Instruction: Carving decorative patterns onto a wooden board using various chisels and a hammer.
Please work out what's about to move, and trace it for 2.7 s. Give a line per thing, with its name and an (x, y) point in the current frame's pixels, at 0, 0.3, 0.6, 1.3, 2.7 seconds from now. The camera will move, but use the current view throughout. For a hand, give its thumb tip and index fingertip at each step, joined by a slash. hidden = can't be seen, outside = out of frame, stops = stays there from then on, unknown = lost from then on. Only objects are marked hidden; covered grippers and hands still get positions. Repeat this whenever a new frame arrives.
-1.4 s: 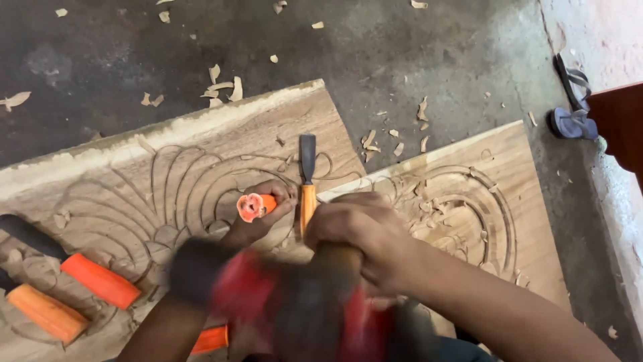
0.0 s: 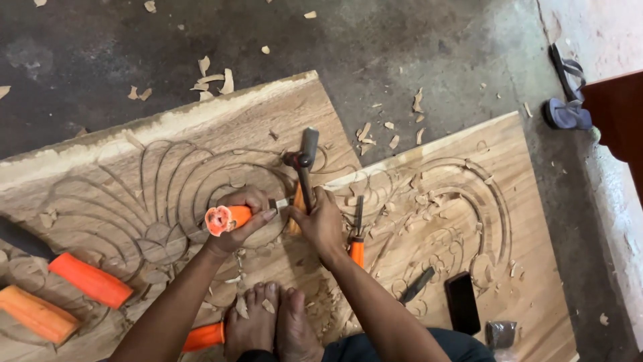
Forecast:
red and black ball-peen hammer with wooden handle: (304, 183) (386, 208) (405, 231) (261, 203) (290, 208)
orange chisel with battered handle end: (231, 217) (236, 204) (243, 209) (235, 199) (263, 197)
wide flat chisel with pale orange handle: (303, 179) (375, 209) (398, 222) (394, 229) (394, 229)
left hand: (270, 214)/(252, 218) (273, 202)/(258, 204) (280, 205)/(264, 209) (268, 216)/(259, 217) (278, 208)/(282, 201)
right hand: (290, 208)/(311, 198) (366, 221)/(375, 214) (393, 250)/(406, 237) (272, 195)/(271, 188) (318, 196)/(315, 192)

